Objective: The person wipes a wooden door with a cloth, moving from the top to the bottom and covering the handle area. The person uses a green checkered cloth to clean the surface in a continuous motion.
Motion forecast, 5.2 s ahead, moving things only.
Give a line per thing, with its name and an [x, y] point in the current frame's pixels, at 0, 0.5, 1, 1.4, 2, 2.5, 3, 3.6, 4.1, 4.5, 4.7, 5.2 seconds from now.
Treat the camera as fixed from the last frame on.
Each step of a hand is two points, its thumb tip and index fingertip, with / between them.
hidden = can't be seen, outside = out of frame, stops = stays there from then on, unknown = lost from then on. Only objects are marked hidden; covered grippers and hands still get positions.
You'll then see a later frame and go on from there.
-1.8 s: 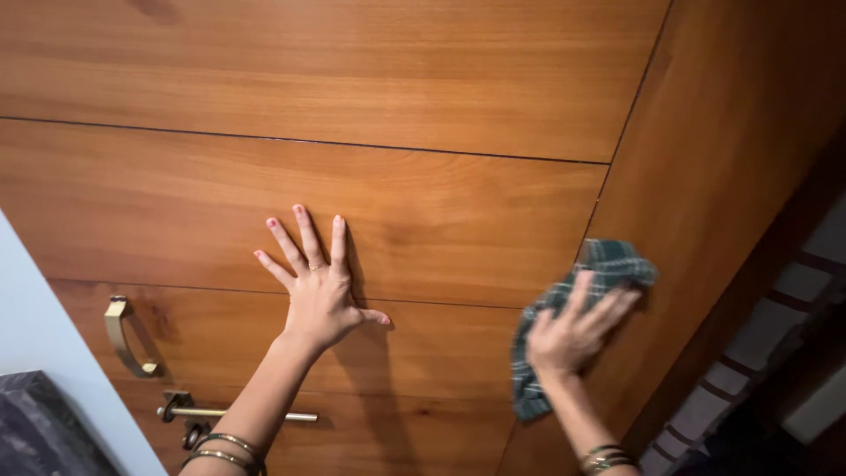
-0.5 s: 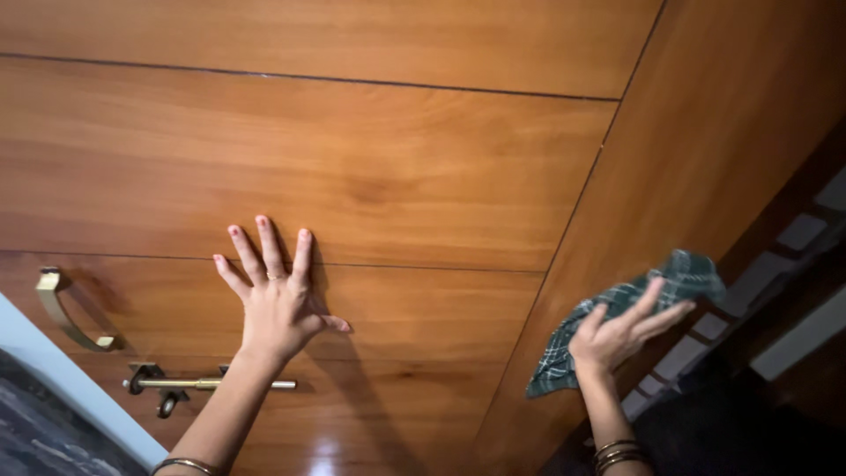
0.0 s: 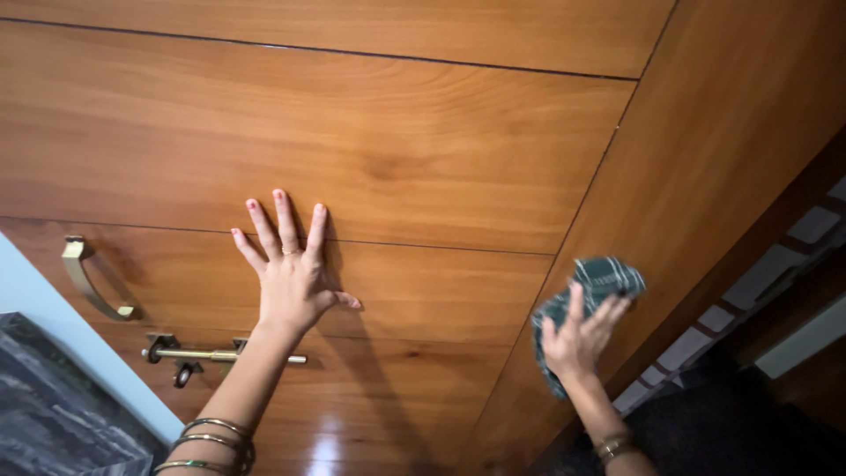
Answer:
green checkered cloth: [584, 307] [550, 280] [413, 293] [520, 339] [466, 285] [297, 307] [310, 264] [262, 275] [221, 286] [91, 288] [110, 302] [124, 276]
left hand: [358, 310]/[322, 206] [327, 301]/[318, 213] [288, 301]/[309, 220] [244, 269]/[295, 219] [234, 267]/[282, 217] [97, 306]/[92, 249] [14, 346]/[21, 267] [4, 332]/[43, 269] [2, 349]/[11, 262] outside/[8, 257] outside outside/[2, 261]
right hand: [544, 307]/[584, 286] [516, 296]/[542, 266] [386, 310]/[367, 288] [483, 353]/[459, 343] [446, 310]/[450, 275] [263, 314]/[227, 300] [294, 276]/[259, 260] [232, 288]/[199, 280] [193, 298]/[179, 294] [117, 280]/[77, 275] [97, 297]/[76, 289] [124, 272]/[100, 260]

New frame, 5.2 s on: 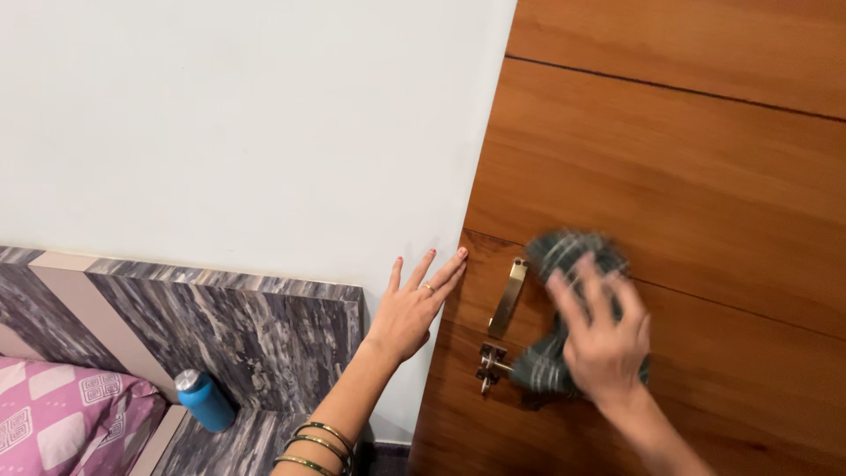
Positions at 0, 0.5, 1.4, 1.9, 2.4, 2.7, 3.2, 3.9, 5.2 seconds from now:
green checkered cloth: [571, 307] [549, 328] [465, 312] [475, 275] [511, 332] [574, 334] outside outside outside
left hand: [409, 307]/[459, 262] [410, 306]/[459, 258] [379, 304]/[410, 270] [395, 319]/[422, 291] [410, 326]/[436, 300] [467, 344]/[493, 310] [506, 361]/[526, 313] [696, 463]/[743, 388] outside
right hand: [565, 301]/[553, 286] [544, 331]/[526, 305] [460, 325]/[458, 290] [471, 296]/[476, 252] [545, 349]/[527, 313] [577, 334]/[549, 301] [841, 411]/outside outside outside

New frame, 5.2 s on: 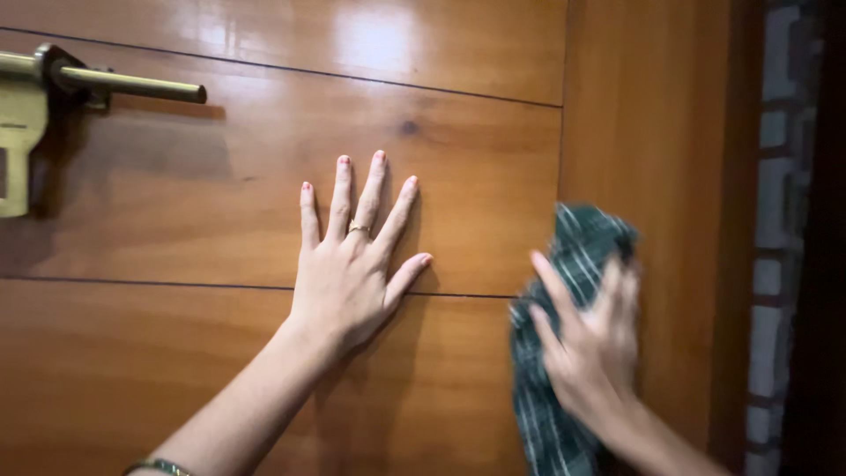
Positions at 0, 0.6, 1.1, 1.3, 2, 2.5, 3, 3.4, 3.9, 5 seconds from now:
green checkered cloth: [568, 331] [665, 226] [593, 155] [433, 245] [316, 304] [303, 255] [220, 390] outside [133, 395] outside
brass slotted latch hasp: [16, 145] [16, 145] [16, 145] [16, 145] [16, 145] outside outside outside hidden [48, 160]
left hand: [433, 258]/[415, 177] [432, 242]/[428, 168] [428, 239]/[419, 165] [370, 238]/[356, 156] [52, 245]/outside outside outside outside outside outside
right hand: [539, 309]/[547, 255] [653, 185]/[704, 139] [572, 107]/[609, 51] [412, 219]/[399, 163] [282, 272]/[233, 210] [254, 202]/[243, 117] [174, 347]/[121, 283] outside [79, 363]/outside outside

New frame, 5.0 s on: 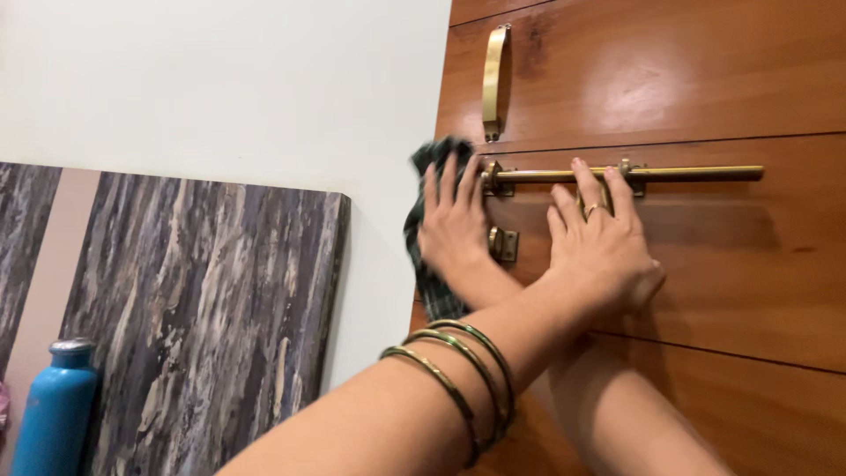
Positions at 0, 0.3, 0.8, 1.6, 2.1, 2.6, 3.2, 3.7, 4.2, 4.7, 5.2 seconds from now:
green checkered cloth: [436, 225] [449, 311] [487, 388] outside outside outside hidden hidden outside outside outside
brass slotted latch hasp: [591, 201] [660, 119] stops
left hand: [647, 267]/[603, 166] [540, 252]/[535, 199] [362, 436]/[351, 403] [601, 444]/[554, 372] outside outside outside outside outside [689, 435]/[608, 300] outside/[485, 395]
right hand: [423, 229]/[433, 168] [424, 277]/[431, 225] [452, 363]/[422, 319] outside outside outside unknown

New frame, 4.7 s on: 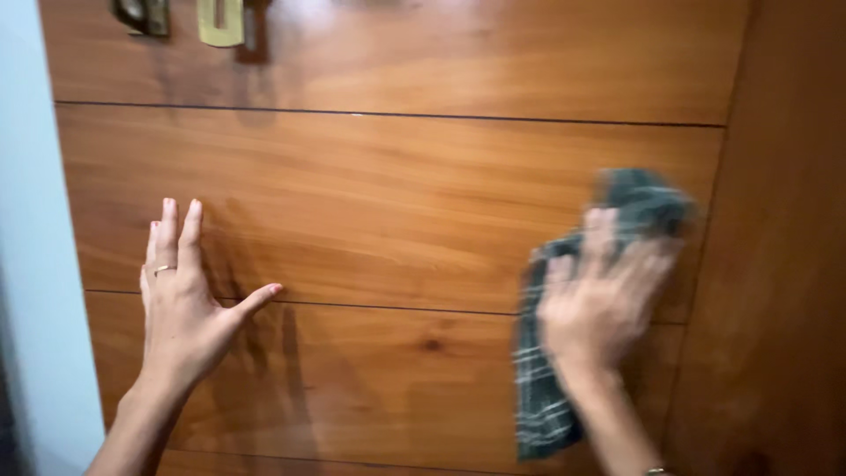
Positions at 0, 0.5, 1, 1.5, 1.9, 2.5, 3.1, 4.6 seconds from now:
green checkered cloth: [588, 301] [601, 339] [241, 323] [249, 303] [121, 310] [153, 362] [269, 414] [798, 360]
left hand: [279, 289]/[194, 203] [228, 363]/[129, 304] [179, 388]/[67, 351] [139, 404]/[59, 354] [106, 419]/[36, 364] [10, 424]/outside [76, 423]/[51, 354] [553, 432]/[592, 329]
right hand: [562, 257]/[612, 216] [559, 279]/[614, 227] [207, 310]/[197, 248] [214, 278]/[217, 218] [71, 306]/[42, 246] [130, 355]/[88, 328] [267, 397]/[243, 356] [760, 325]/[831, 279]

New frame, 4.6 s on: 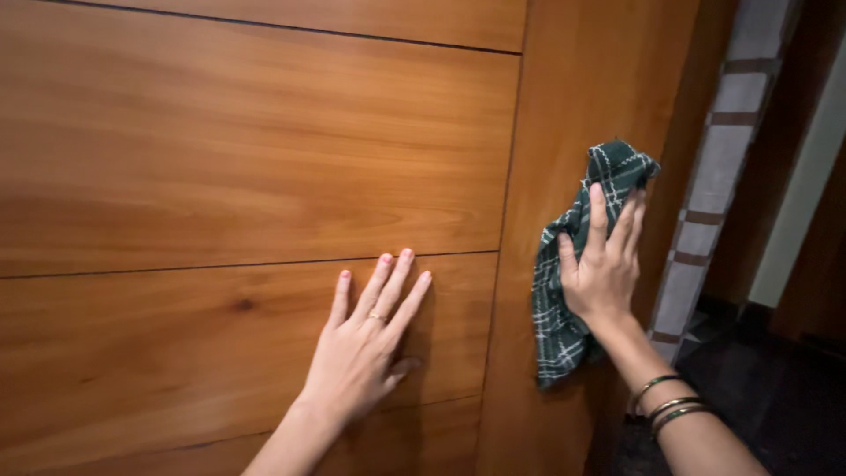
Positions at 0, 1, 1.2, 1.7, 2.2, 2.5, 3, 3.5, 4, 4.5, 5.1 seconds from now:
green checkered cloth: [586, 258] [597, 385] [548, 354] [515, 361] [253, 422] [449, 404] outside outside outside outside outside
left hand: [414, 370]/[429, 269] [433, 381]/[454, 273] [405, 360]/[439, 274] [235, 387]/[241, 320] [88, 424]/[73, 343] outside outside outside outside outside outside
right hand: [562, 236]/[599, 190] [573, 365]/[612, 328] [519, 331]/[560, 294] [474, 346]/[499, 298] [232, 435]/[204, 382] [405, 396]/[428, 338] outside outside/[137, 453] outside outside outside

